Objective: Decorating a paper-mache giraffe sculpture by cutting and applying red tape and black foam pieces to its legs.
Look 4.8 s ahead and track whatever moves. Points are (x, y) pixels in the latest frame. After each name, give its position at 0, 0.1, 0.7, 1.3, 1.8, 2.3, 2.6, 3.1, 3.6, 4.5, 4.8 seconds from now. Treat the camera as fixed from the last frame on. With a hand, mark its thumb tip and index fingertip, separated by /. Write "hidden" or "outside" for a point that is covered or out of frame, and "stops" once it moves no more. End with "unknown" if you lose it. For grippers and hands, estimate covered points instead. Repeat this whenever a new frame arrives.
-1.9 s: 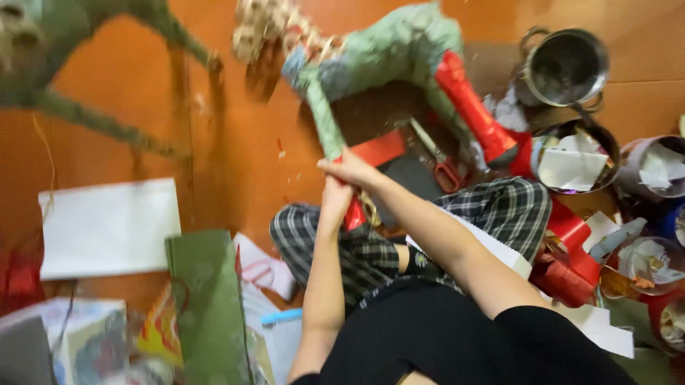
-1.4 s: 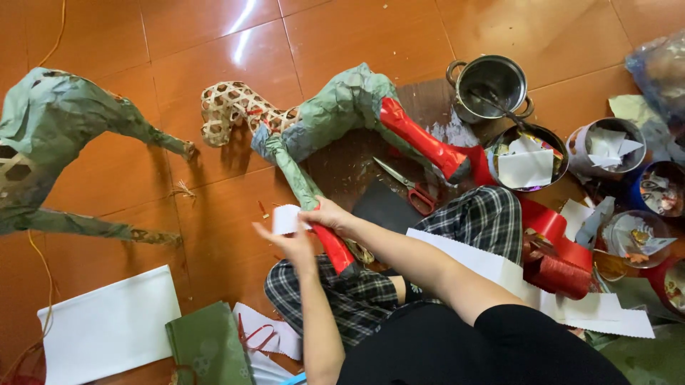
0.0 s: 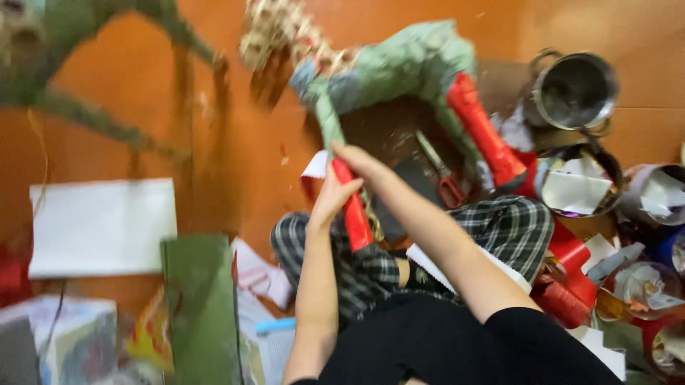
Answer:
paper-mache giraffe sculpture: (387, 70) (386, 71) (387, 65) (380, 69) (379, 69) (378, 67) (369, 63) (359, 61) (360, 63) (357, 74) (369, 70)
red tape strip with white backing: (317, 171) (311, 162) (327, 129) (345, 133) (328, 149) (317, 141) (314, 140) (307, 136) (308, 136) (319, 138) (325, 133)
thin glue stick: (590, 139) (590, 139) (590, 139) (590, 139) (590, 139) (590, 139) (590, 139) (560, 92) (512, 109) (338, 152) (323, 169)
left hand: (366, 184)/(343, 157) (366, 177)/(344, 159) (336, 123)/(315, 91) (344, 142)/(328, 139) (349, 153)/(329, 138) (315, 129)/(321, 131) (307, 126)/(319, 131) (298, 123)/(307, 126) (297, 126)/(301, 122) (282, 132)/(301, 117) (284, 136)/(303, 119)
right hand: (329, 147)/(331, 160) (330, 144)/(331, 159) (326, 154)/(327, 146) (342, 137)/(347, 144) (314, 134)/(328, 147) (313, 129)/(326, 113) (402, 132)/(402, 123) (554, 96)/(558, 103) (503, 139)/(503, 135) (387, 177)/(363, 156) (367, 186)/(347, 173)

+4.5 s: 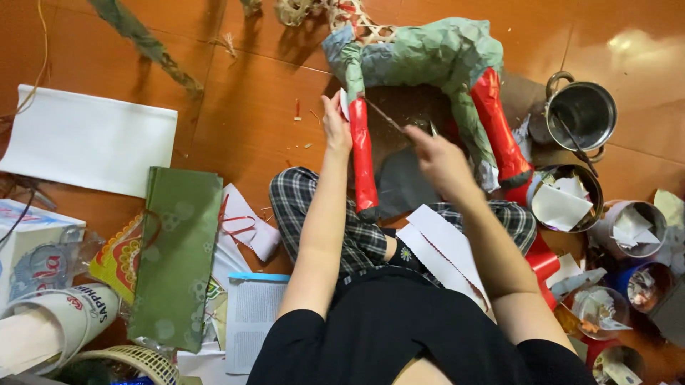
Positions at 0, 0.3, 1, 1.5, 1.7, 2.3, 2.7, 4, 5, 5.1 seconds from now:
paper-mache giraffe sculpture: (412, 59) (418, 62) (418, 67) (400, 51) (394, 51) (396, 42) (414, 42) outside (345, 47) (343, 46)
red tape strip with white backing: (354, 110) (356, 110) (355, 119) (351, 111) (349, 108) (344, 99) (352, 106) (424, 81) (389, 122) (389, 122)
black foam sheet: (405, 182) (405, 182) (405, 182) (405, 182) (405, 182) (405, 182) (405, 182) (390, 185) (407, 187) (410, 197)
thin glue stick: (387, 118) (361, 135) (356, 123) (564, 118) (544, 136) (560, 157) stops
left hand: (324, 92)/(342, 86) (317, 101)/(339, 91) (313, 105)/(341, 96) (351, 116)/(334, 85) (340, 107)/(328, 81) (344, 90)/(340, 57) (345, 84)/(348, 86) (383, 166)/(372, 128) (375, 203)/(369, 191) (382, 203)/(372, 188)
right hand: (423, 157)/(407, 130) (397, 164)/(380, 147) (383, 156)/(372, 134) (556, 145)/(559, 133) (539, 150)/(534, 153) (407, 143)/(406, 128) (362, 163)/(357, 152) (408, 186)/(421, 176) (414, 196)/(417, 196) (417, 203)/(420, 202)

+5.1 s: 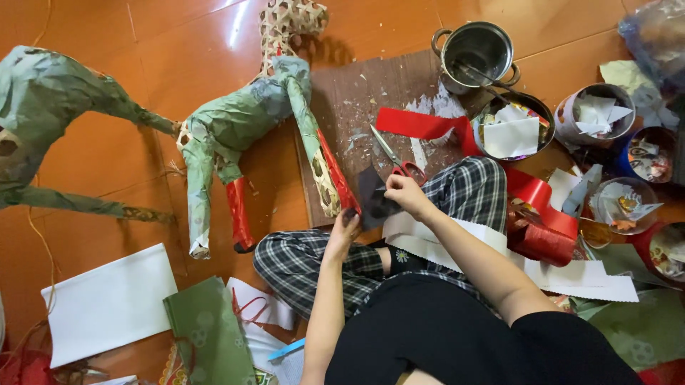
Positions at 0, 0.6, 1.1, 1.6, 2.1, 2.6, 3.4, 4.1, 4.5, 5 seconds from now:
paper-mache giraffe sculpture: (242, 115) (234, 122) (228, 124) (215, 146) (221, 151) (220, 125) (216, 134) (216, 134) (216, 134) (213, 150)
red tape strip with white backing: (323, 144) (323, 148) (329, 159) hidden hidden hidden hidden hidden hidden hidden
black foam sheet: (374, 196) (372, 194) (364, 207) (361, 210) (364, 204) (355, 215) (348, 211) (362, 236) (338, 223) (324, 210)
left hand: (359, 213)/(347, 204) (350, 219)/(328, 207) (344, 217)/(345, 214) (370, 229)/(372, 226) (346, 229)/(334, 223) (333, 216)/(346, 209) (322, 215)/(340, 209) (340, 240)/(354, 235) (323, 226)/(337, 219) (339, 211)/(330, 207)
right hand: (385, 195)/(386, 193) (398, 186)/(398, 179) (359, 245)/(353, 243) (358, 230)/(364, 199) (385, 201)/(379, 199) (357, 244)/(345, 221) (379, 204)/(378, 201) (402, 217)/(396, 204) (368, 238)/(353, 236) (332, 194)/(335, 192)

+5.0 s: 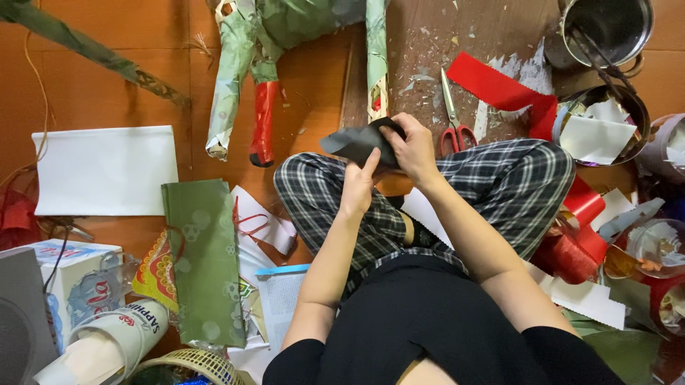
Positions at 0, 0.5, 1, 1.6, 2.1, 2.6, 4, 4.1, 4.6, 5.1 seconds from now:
paper-mache giraffe sculpture: (300, 17) (313, 27) (312, 39) (312, 36) (312, 31) (325, 5) outside outside (315, 3) (308, 21)
red tape strip with white backing: (503, 90) (503, 90) (503, 90) (503, 90) (503, 90) (503, 90) (500, 103) (499, 104) (527, 49) (424, 127)
black foam sheet: (366, 143) (375, 155) (381, 165) (389, 164) (373, 161) (370, 161) (361, 168) (361, 169) (368, 161) (370, 167)
left hand: (379, 149)/(366, 141) (377, 142)/(356, 130) (378, 137)/(351, 115) (395, 142)/(372, 119) (381, 131)/(373, 126) (377, 129)/(373, 126) (366, 136)/(371, 138) (367, 138)/(371, 139) (375, 130)/(374, 132) (338, 110)/(368, 116)
right hand: (380, 128)/(384, 127) (374, 140)/(383, 134) (378, 143)/(380, 133) (391, 198)/(393, 191) (379, 155)/(386, 137) (379, 143)/(375, 117) (526, 9)/(530, 31) (538, 17)/(532, 17) (528, 23)/(531, 32) (372, 152)/(360, 138)

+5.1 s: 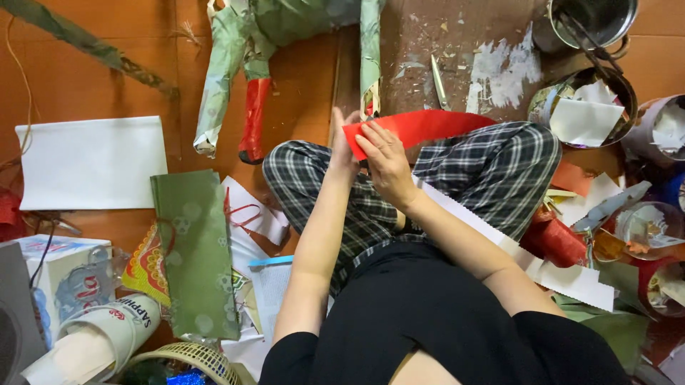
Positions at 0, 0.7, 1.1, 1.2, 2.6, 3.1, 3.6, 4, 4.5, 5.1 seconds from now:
paper-mache giraffe sculpture: (300, 16) (304, 17) (304, 17) (304, 17) (305, 2) (309, 15) (306, 6) outside outside (279, 18)
red tape strip with white backing: (417, 126) (409, 121) (414, 121) (415, 122) (410, 125) (320, 84) (408, 56) (383, 62) (409, 94) (384, 44)
black foam sheet: (364, 165) (369, 158) (369, 158) (369, 158) (374, 159) (370, 171) (368, 166) (365, 158) (360, 168) (354, 182)
left hand: (331, 107)/(362, 113) (347, 137)/(345, 143) (343, 135)/(342, 144) (344, 136)/(343, 145) (358, 123)/(368, 124) (322, 75)/(296, 49) (382, 121)/(356, 109) (378, 122)/(359, 104) (379, 128)/(345, 89) (397, 108)/(390, 73)
right hand: (366, 150)/(354, 136) (406, 135)/(394, 148) (391, 140)/(399, 144) (389, 138)/(398, 143) (362, 111)/(363, 119) (358, 139)/(391, 99) (388, 119)/(387, 128) (382, 112)/(371, 114) (352, 105)/(358, 108) (376, 121)/(366, 128)

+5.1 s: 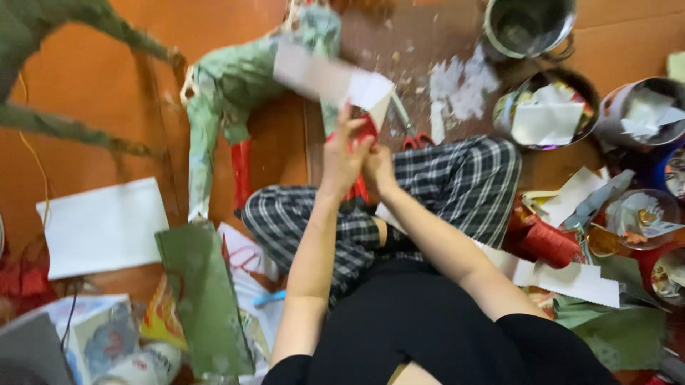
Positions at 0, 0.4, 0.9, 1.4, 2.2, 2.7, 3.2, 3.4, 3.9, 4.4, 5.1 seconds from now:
paper-mache giraffe sculpture: (257, 70) (267, 78) (267, 78) (270, 76) (264, 78) (271, 80) (270, 79) (251, 84) (264, 80) (263, 81) (255, 84)
red tape strip with white backing: (348, 86) (362, 137) (378, 125) (344, 146) (340, 127) (360, 140) (324, 122) (318, 74) (359, 102) (324, 118) (318, 120)
black foam sheet: (349, 209) (346, 218) (349, 218) (354, 220) (346, 224) (353, 225) (358, 221) (348, 224) (354, 223) (356, 224) (336, 232)
left hand: (373, 138)/(360, 109) (359, 163)/(336, 145) (358, 168)/(338, 152) (362, 167)/(318, 143) (355, 146)/(323, 124) (354, 155)/(329, 134) (336, 116)/(295, 95) (329, 92)/(308, 56) (353, 116)/(333, 107) (351, 124)/(319, 110) (314, 110)/(326, 114)
right hand: (362, 146)/(354, 154) (378, 146)/(377, 146) (350, 155)/(346, 141) (341, 134)/(332, 134) (354, 146)/(355, 147) (332, 126)/(337, 114) (341, 114)/(340, 114) (327, 138)/(331, 105) (358, 109)/(364, 117) (330, 109)/(336, 102) (444, 81)/(445, 82)

